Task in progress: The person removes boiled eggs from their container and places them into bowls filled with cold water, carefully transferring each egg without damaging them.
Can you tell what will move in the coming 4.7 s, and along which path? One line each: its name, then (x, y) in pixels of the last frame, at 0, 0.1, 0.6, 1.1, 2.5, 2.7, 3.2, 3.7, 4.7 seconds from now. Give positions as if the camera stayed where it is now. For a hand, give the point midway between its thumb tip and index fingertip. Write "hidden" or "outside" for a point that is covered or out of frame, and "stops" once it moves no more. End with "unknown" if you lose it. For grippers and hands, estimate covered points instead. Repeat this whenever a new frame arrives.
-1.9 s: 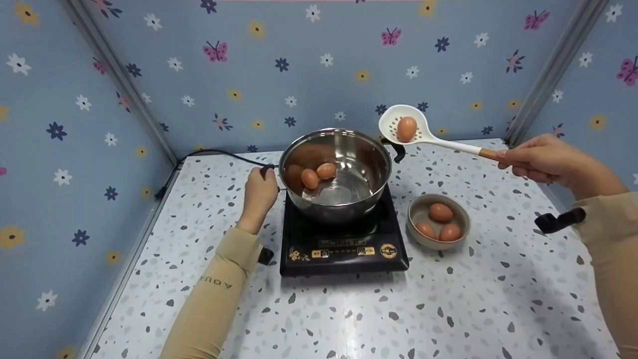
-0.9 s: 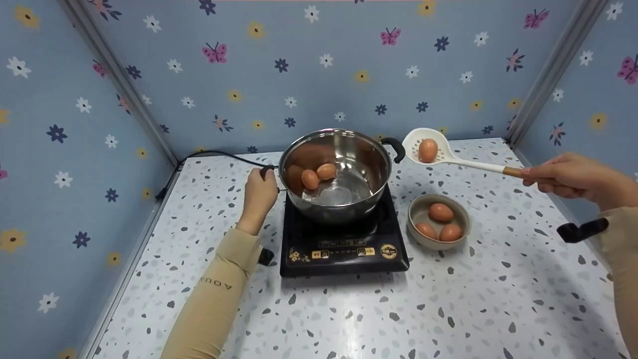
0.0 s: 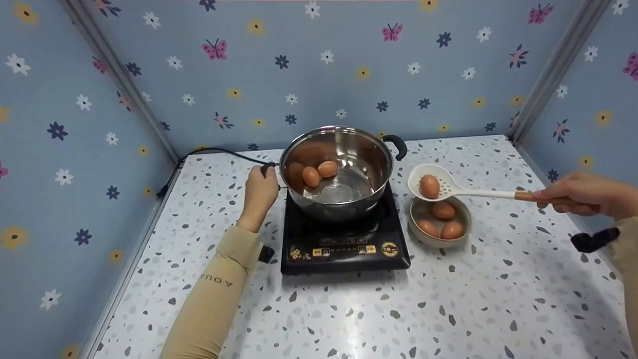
white slotted spoon with wooden handle: (467, 192) (468, 197) (471, 204) (478, 201) (476, 140) (472, 131) (437, 128) (407, 134) (379, 139)
brown egg: (430, 186) (427, 192) (429, 203) (434, 210) (438, 217) stops
right hand: (524, 198) (526, 201) (530, 205) (541, 201) (539, 157) (527, 155) (491, 155) (460, 157) (423, 155)

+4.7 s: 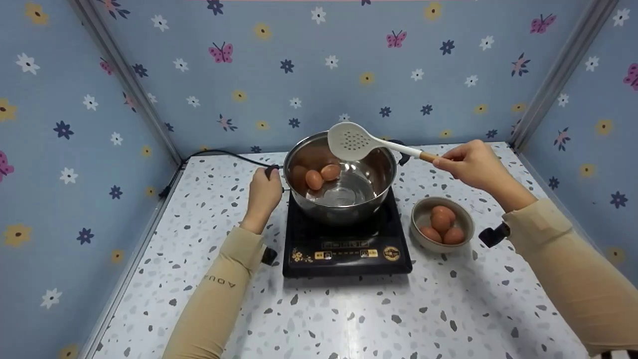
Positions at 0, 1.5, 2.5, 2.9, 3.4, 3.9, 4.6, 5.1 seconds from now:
white slotted spoon with wooden handle: (383, 144) (370, 158) (357, 184) (353, 189) (351, 187) (362, 175) (388, 159) (410, 157)
brown egg: (314, 179) (314, 179) (313, 194) (313, 199) (313, 187) (326, 170) (367, 153) (380, 149)
brown egg: (331, 173) (331, 179) hidden hidden hidden (310, 186) stops
right hand: (427, 160) (408, 166) (405, 178) (405, 183) (404, 183) (415, 176) (442, 167) (466, 167)

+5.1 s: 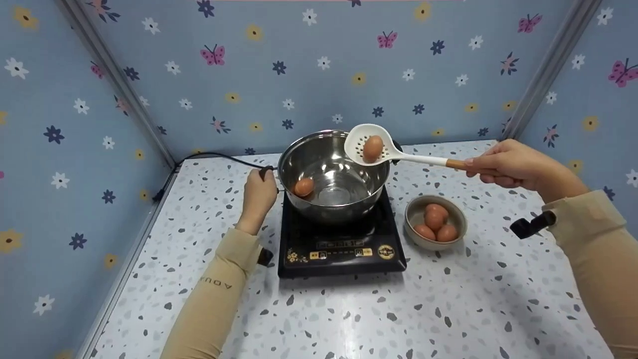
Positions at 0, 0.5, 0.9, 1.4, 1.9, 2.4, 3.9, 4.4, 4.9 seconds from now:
white slotted spoon with wooden handle: (402, 156) (418, 152) (430, 151) (451, 148) (462, 156) (463, 175) (469, 192) (468, 166) (458, 139)
brown egg: (373, 149) (398, 145) (407, 143) (429, 139) (439, 146) (439, 168) (416, 214) stops
right hand: (457, 165) (476, 166) (489, 166) (508, 166) (517, 173) (519, 188) (525, 202) (516, 186) (502, 166)

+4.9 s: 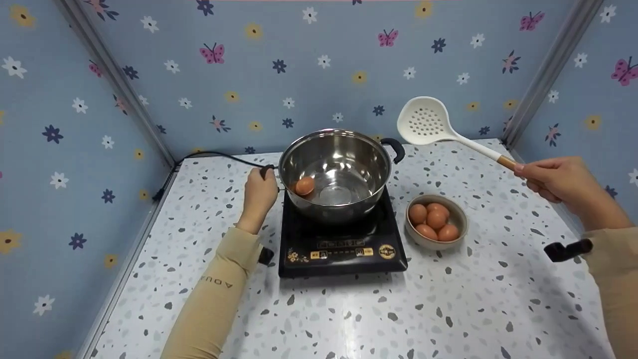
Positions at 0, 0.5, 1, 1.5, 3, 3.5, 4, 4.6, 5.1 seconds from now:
white slotted spoon with wooden handle: (460, 139) (431, 133) (407, 141) (384, 150) (357, 169) (351, 177) (347, 187) (344, 188) (348, 180)
brown egg: (305, 185) (305, 185) (305, 185) (305, 185) (305, 185) (304, 192) (307, 199) (303, 193) (309, 180)
right hand: (504, 166) (480, 163) (458, 166) (434, 168) (394, 174) (389, 178) (392, 182) (392, 179) (398, 176)

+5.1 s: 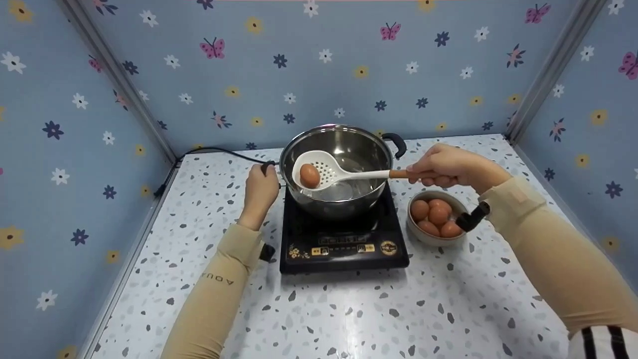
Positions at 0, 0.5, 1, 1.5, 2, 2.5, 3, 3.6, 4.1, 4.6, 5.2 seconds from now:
white slotted spoon with wooden handle: (350, 176) (363, 168) (381, 159) (398, 153) (412, 144) (428, 144) (446, 147) (463, 157) (471, 174) (473, 192) (481, 188)
brown egg: (310, 176) (324, 165) (341, 154) (358, 144) (381, 134) (404, 132) (426, 136) (437, 145) (441, 164) (431, 185) (432, 196)
right hand: (400, 172) (415, 169) (433, 165) (450, 163) (467, 158) (484, 161) (505, 165) (522, 175) (528, 191) (528, 203) (540, 199)

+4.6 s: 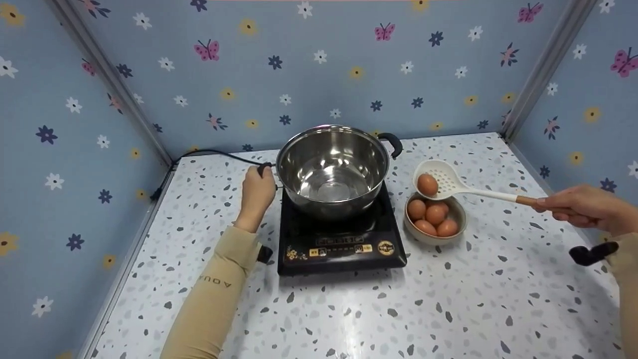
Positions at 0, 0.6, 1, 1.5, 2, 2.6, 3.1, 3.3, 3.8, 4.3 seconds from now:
white slotted spoon with wooden handle: (470, 190) (477, 187) (478, 160) (480, 137) (477, 131) (465, 149) (464, 167) (462, 170) (457, 177) (457, 179)
right hand: (524, 201) (536, 196) (535, 179) (520, 166) (503, 169) (483, 183) (477, 194) (475, 197) (470, 203) (472, 205)

